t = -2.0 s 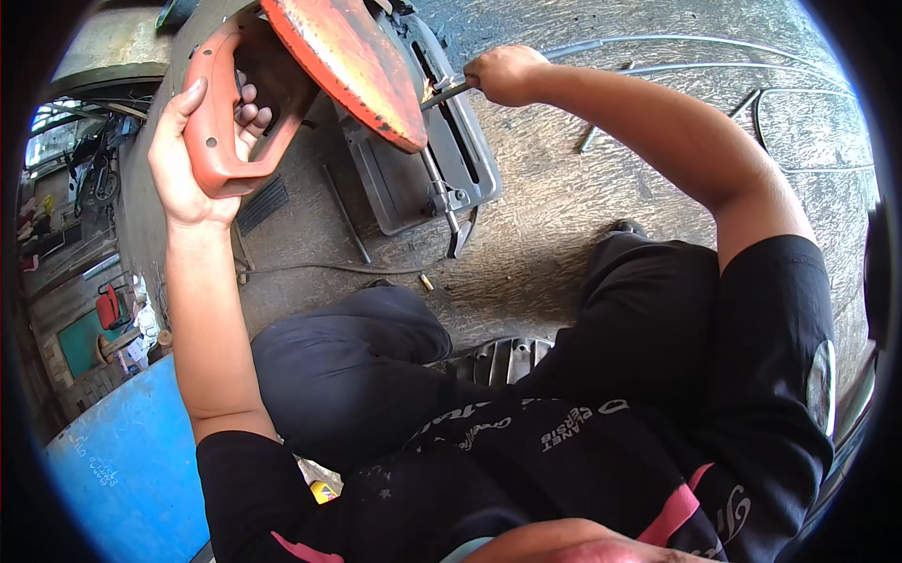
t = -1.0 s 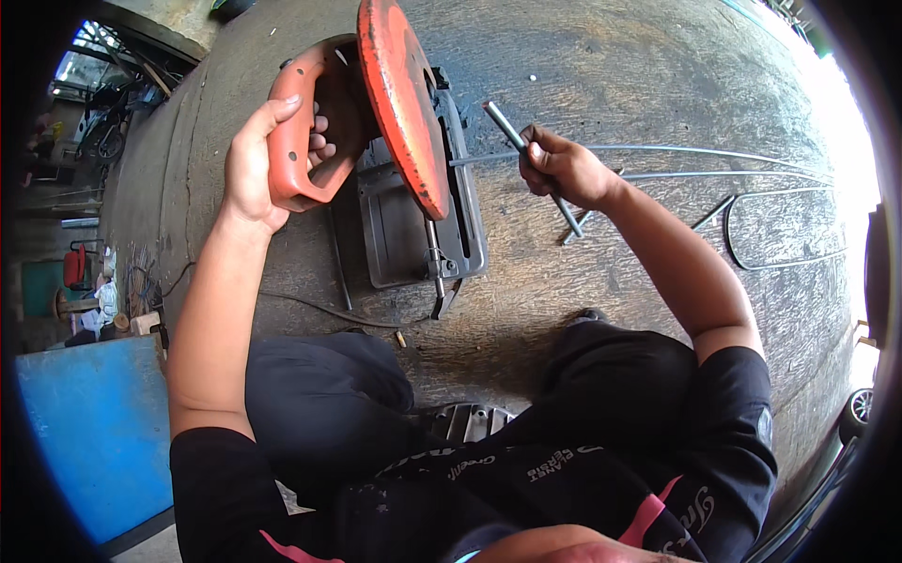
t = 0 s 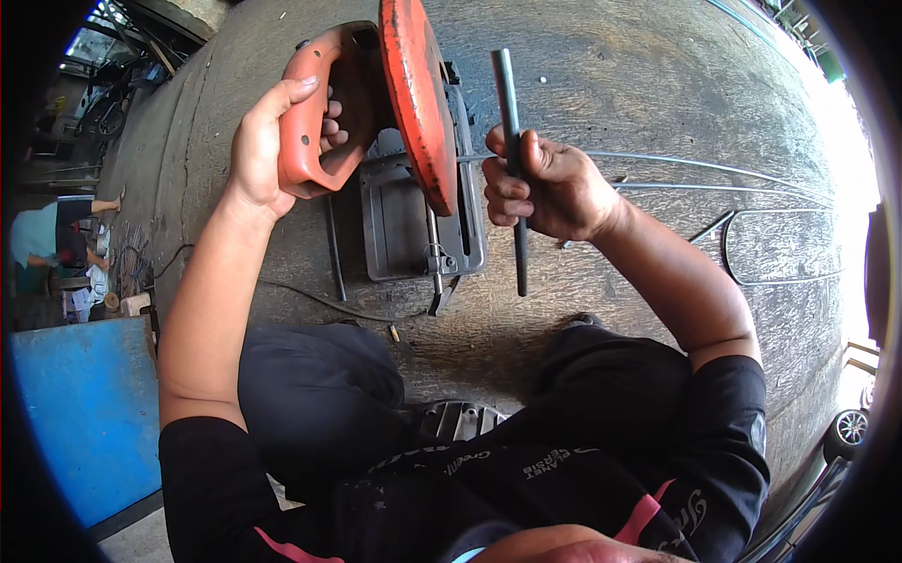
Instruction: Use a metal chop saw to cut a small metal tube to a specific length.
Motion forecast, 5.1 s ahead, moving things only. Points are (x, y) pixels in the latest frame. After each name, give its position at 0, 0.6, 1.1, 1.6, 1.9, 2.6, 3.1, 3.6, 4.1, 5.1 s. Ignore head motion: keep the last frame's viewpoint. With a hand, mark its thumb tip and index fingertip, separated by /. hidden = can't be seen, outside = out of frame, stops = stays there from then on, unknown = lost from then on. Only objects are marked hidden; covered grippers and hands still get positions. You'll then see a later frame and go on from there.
short grey metal tube: (514, 169) (299, 251) (191, 415) (219, 403) (223, 399) (234, 413) (233, 406) (246, 410) (255, 399) (322, 374)
chop saw arm with orange handle and blade guard: (378, 101) (139, 162) stops
left hand: (303, 81)/(329, 86) (221, 206)/(299, 136) (115, 448)/(107, 382) (130, 463)/(119, 404) (146, 434)/(110, 373) (144, 438)/(123, 368) (157, 445)/(128, 374) (183, 448)/(146, 404) (193, 448)/(149, 403) (277, 367)/(305, 300)
right hand: (527, 129)/(500, 151) (305, 237)/(299, 215) (230, 424)/(241, 365) (278, 406)/(282, 351) (273, 411)/(271, 357) (294, 414)/(256, 372) (292, 409)/(260, 360) (276, 419)/(280, 350) (293, 404)/(295, 345) (335, 389)/(332, 331)

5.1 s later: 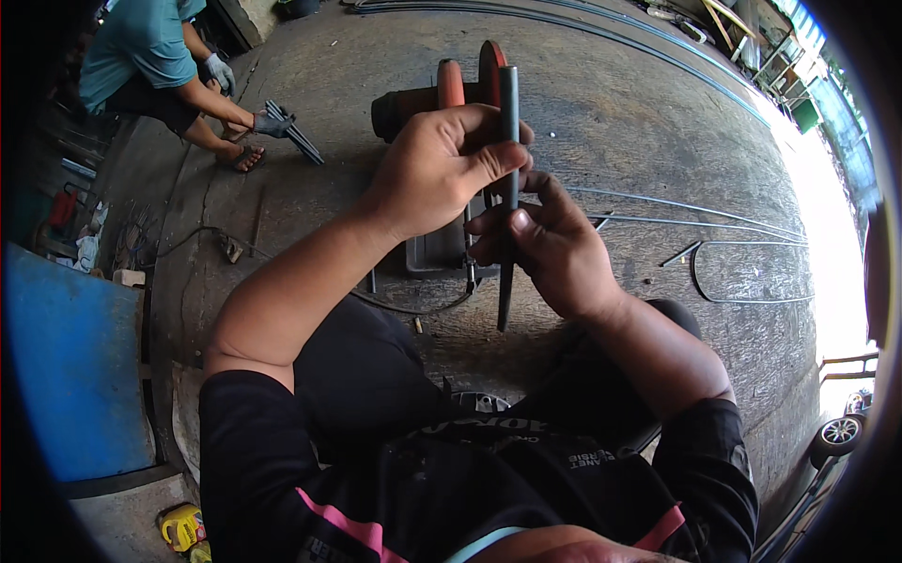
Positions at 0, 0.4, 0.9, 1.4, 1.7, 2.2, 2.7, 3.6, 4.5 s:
short grey metal tube: (509, 197) (580, 149) (570, 187) (561, 194) (554, 197) (553, 197) (559, 204) (533, 202) (529, 201)
chop saw arm with orange handle and blade guard: (458, 91) (458, 91) (517, 105) (508, 115) (503, 118) (498, 122) (494, 123) (492, 121) (487, 122)
left hand: (527, 155)/(529, 144) (471, 85)/(457, 81) (467, 95)/(457, 104) (448, 94)/(442, 91) stops
right hand: (511, 211)/(501, 190) (575, 135)/(566, 137) (562, 170)/(561, 190) (545, 178)/(548, 196) (537, 189)/(540, 200) (538, 188)/(539, 203) (542, 184)/(552, 202) (522, 188)/(535, 209) (517, 188)/(533, 208)

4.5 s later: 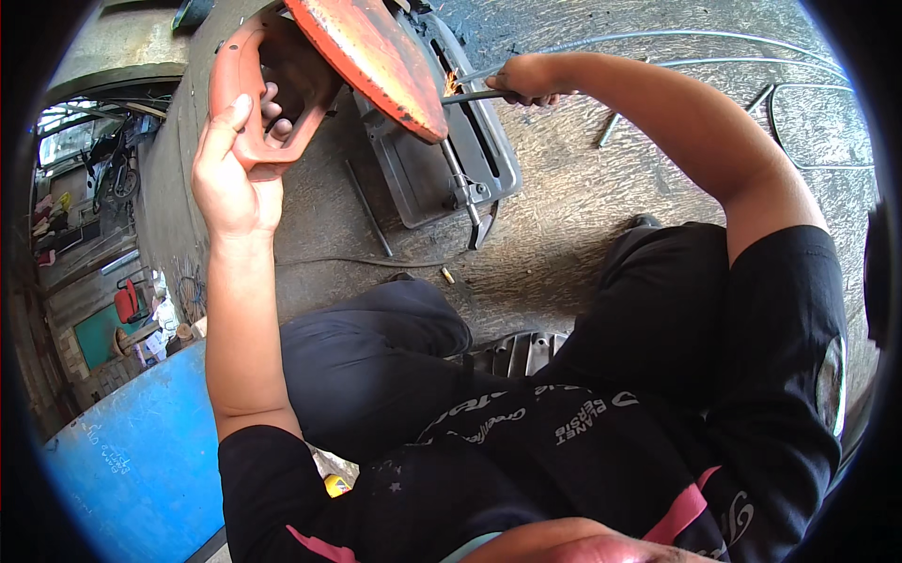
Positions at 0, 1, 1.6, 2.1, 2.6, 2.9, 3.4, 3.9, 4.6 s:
short grey metal tube: (510, 93) (510, 91) (508, 89) (507, 87) (505, 85) (518, 83) (573, 53) (233, 183) (210, 449)
chop saw arm with orange handle and blade guard: (324, 73) (324, 72) (324, 72) (324, 72) (325, 72) (325, 72) (319, 60) (228, 194) (228, 194)
left hand: (234, 103)/(253, 78) (234, 103)/(253, 78) (235, 102)/(253, 78) (234, 103)/(252, 77) (234, 103)/(252, 77) (236, 102)/(255, 78) (258, 89)/(265, 77) (139, 183)/(148, 97) (197, 510)/(183, 481)

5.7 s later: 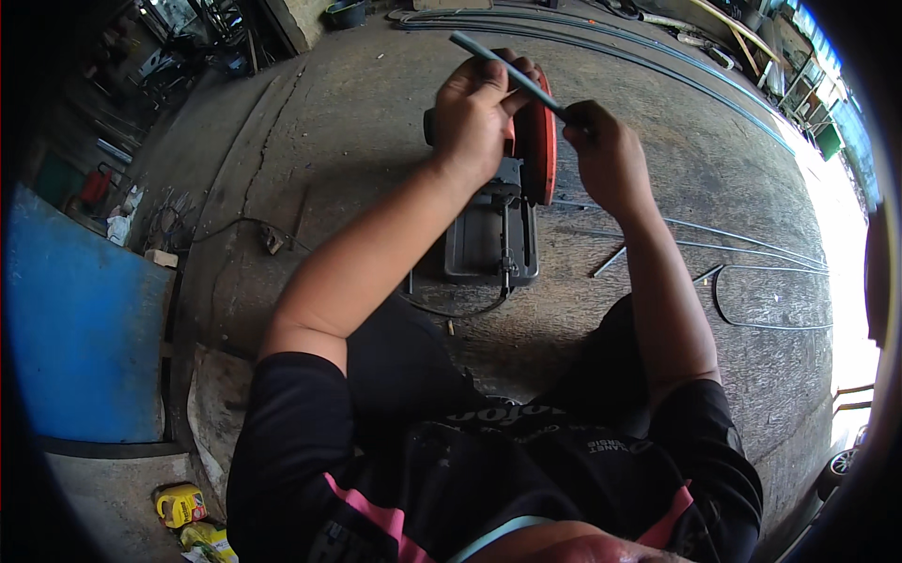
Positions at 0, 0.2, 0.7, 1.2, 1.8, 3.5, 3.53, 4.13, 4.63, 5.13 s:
short grey metal tube: (543, 96) (564, 75) (562, 102) (532, 111) (529, 113) (519, 99) (517, 99) (509, 103) (424, 72) (283, 161)
left hand: (498, 62)/(513, 60) (531, 56)/(543, 47) (358, 130)/(417, 50) (327, 158)/(393, 50) unknown
right hand: (571, 130)/(567, 118) (587, 95)/(581, 80) (564, 101)/(563, 95) (539, 115)/(535, 106) (530, 117)/(531, 104) (581, 86)/(561, 80) (578, 86)/(559, 81) (571, 93)/(553, 86) (518, 104)/(490, 97) (488, 186)/(474, 200)

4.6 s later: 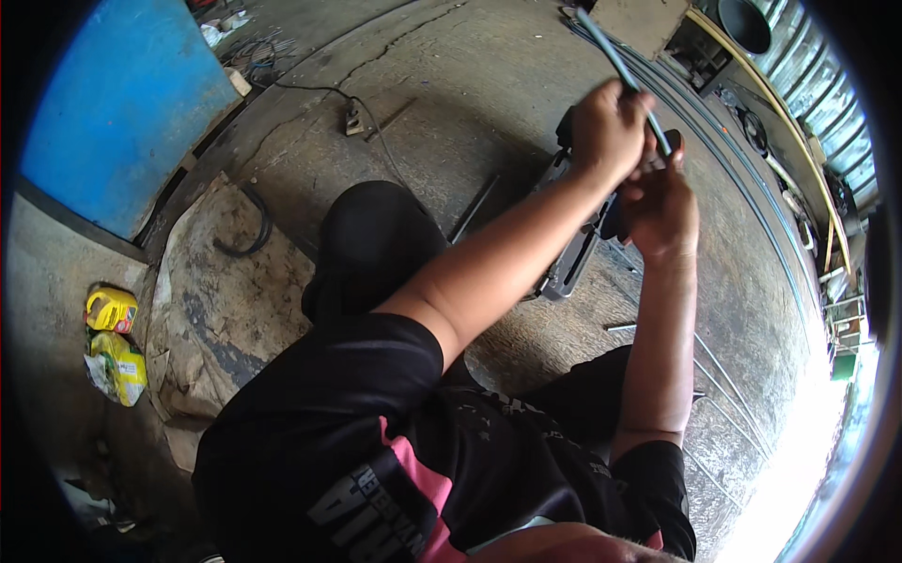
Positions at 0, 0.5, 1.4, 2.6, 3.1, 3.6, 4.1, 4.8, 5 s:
short grey metal tube: (629, 80) (424, 61) (411, 156) (405, 166) stops
left hand: (644, 92)/(639, 103) (408, 39)/(409, 55) (403, 158)/(391, 165) (399, 164)/(385, 167) (399, 159)/(385, 163) (398, 162)/(381, 165) (396, 164)/(380, 165) (402, 156)/(382, 159) (401, 157)/(382, 159)
right hand: (674, 155)/(655, 135) (615, 196)/(593, 199) (445, 162)/(445, 164) (439, 187)/(439, 179) (439, 170)/(445, 158) (475, 175)/(487, 174) (481, 188)/(494, 189) stops

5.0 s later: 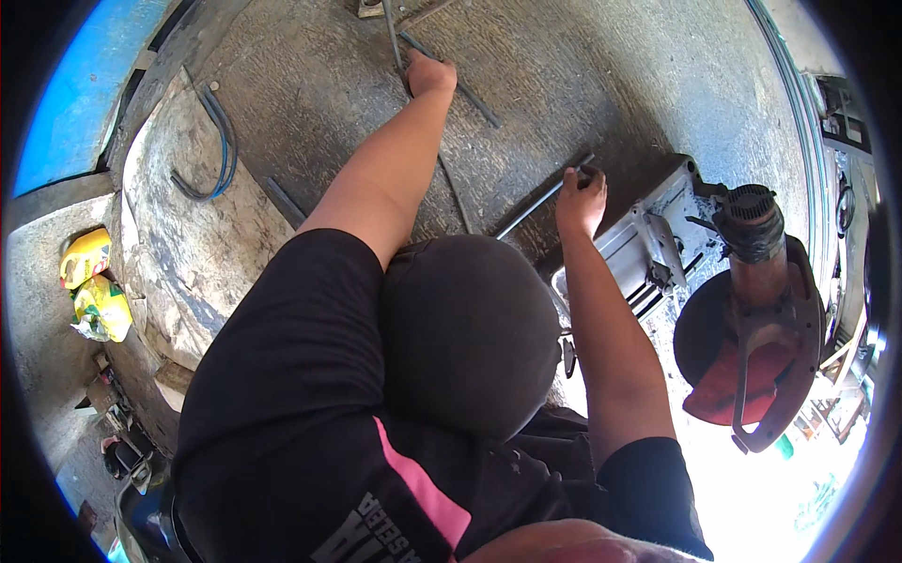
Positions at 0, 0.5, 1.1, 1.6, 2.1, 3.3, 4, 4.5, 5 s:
saw vise screw with crank handle: (568, 353) (568, 353) (568, 353) (568, 353) (568, 353) (572, 340) (572, 339) (571, 336) (568, 330)
left hand: (449, 61)/(416, 56) (449, 60)/(415, 59) (490, 71)/(459, 63) (551, 169)/(540, 160) (649, 219)/(651, 196) (564, 355)/(580, 347) (540, 345)/(568, 320) (536, 346)/(578, 338) (522, 359)/(529, 349)
right hand: (570, 170)/(584, 169) (568, 172)/(581, 172) (541, 193)/(556, 203) (535, 249)/(543, 255) (570, 362)/(596, 362) (561, 332)/(563, 330) (580, 348)/(584, 339) (560, 347)/(566, 347) (565, 347)/(561, 349)

